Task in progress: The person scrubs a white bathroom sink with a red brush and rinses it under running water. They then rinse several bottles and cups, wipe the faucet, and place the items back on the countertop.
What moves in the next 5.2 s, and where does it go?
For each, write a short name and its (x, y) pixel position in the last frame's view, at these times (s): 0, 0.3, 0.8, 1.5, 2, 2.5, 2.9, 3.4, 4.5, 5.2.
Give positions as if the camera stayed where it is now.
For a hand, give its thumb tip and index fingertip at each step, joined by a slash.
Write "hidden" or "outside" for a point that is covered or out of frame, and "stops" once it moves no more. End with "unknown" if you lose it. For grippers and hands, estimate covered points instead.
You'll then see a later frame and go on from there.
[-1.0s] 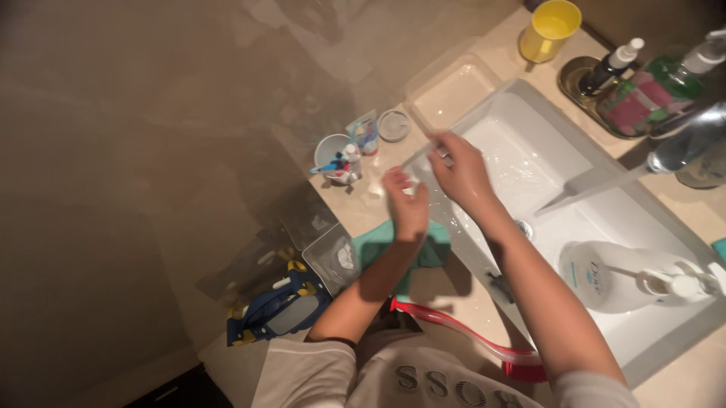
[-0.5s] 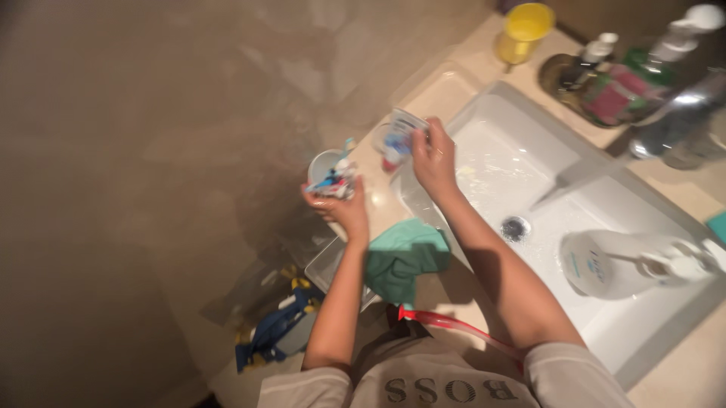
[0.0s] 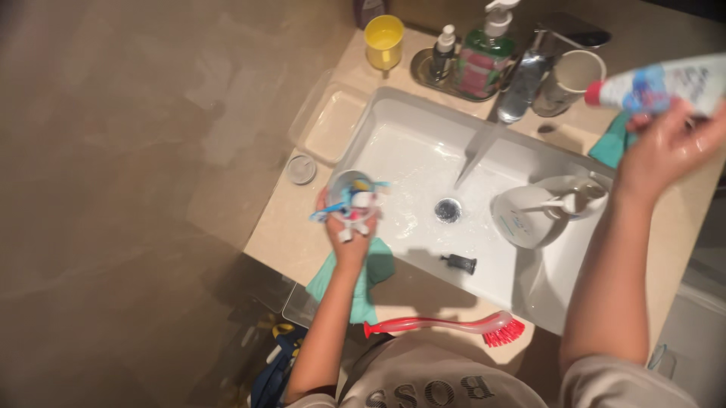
white cup of toothbrushes: (352, 199) (438, 190) (462, 189) (460, 195) (456, 195) (581, 184) (633, 121) (634, 102) stops
blue toothpaste tube with red cap: (658, 87) (609, 51) (590, 67) (590, 67) (590, 67) (590, 67) (590, 67) (590, 67) hidden hidden
pink and white toothpaste tube: (360, 205) (443, 203) (462, 207) (477, 199) (618, 74) (612, 76) stops
yellow mug: (383, 42) (383, 42) (383, 42) (383, 42) (383, 42) (383, 42) (383, 42) (383, 42) (411, 196) (449, 179)
teal cloth: (613, 142) (613, 142) (613, 142) (613, 142) (613, 142) (613, 142) (613, 142) (644, 155) (705, 230) (705, 230)
left hand: (375, 213)/(329, 186) (439, 213)/(415, 166) (458, 215)/(443, 167) (471, 223)/(451, 173) (462, 220)/(442, 174) (545, 227)/(540, 141) (544, 199)/(548, 162) (418, 76)/(408, 35) (414, 170)/(415, 178) (449, 154)/(456, 166)
right hand: (673, 106)/(690, 97) (624, 66)/(631, 64) (474, 228)/(481, 169) (483, 199)/(486, 184) (633, 78)/(642, 60) (536, 223)/(566, 148) (593, 135)/(652, 93) (606, 157)/(675, 120) (496, 225)/(495, 210) (432, 188)/(440, 180)

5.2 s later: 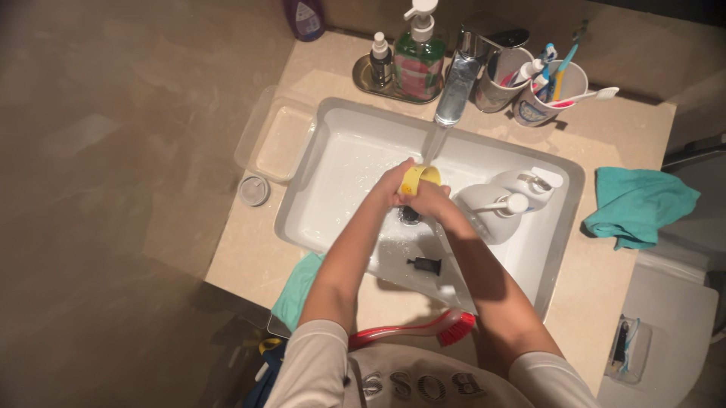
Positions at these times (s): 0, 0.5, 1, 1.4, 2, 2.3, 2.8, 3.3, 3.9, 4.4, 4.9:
yellow mug: (420, 181) (423, 180) (431, 166) (420, 168) (417, 163) (421, 173) (485, 241) (639, 136) (573, 121) stops
white pump bottle with blue label: (528, 187) (528, 187) (528, 187) (528, 187) (528, 187) (528, 187) (528, 187) (528, 187) (528, 187) (523, 191) (534, 158)
left hand: (414, 158)/(425, 168) (407, 162)/(416, 157) (405, 162)/(420, 172) (400, 160)/(425, 170) (413, 172)/(426, 172) (419, 176)/(426, 174) (412, 169)/(419, 174) (399, 196)/(405, 189) (325, 168)/(328, 169) (293, 175)/(306, 171) (284, 162)/(304, 168)
right hand: (402, 194)/(410, 184) (407, 178)/(410, 174) (414, 170)/(421, 171) (405, 170)/(416, 170) (412, 176)/(428, 151) (418, 190)/(410, 164) (461, 244)/(451, 216) (634, 138)/(655, 119) (596, 173)/(621, 155) (546, 175)/(556, 171) (573, 81)/(577, 70)

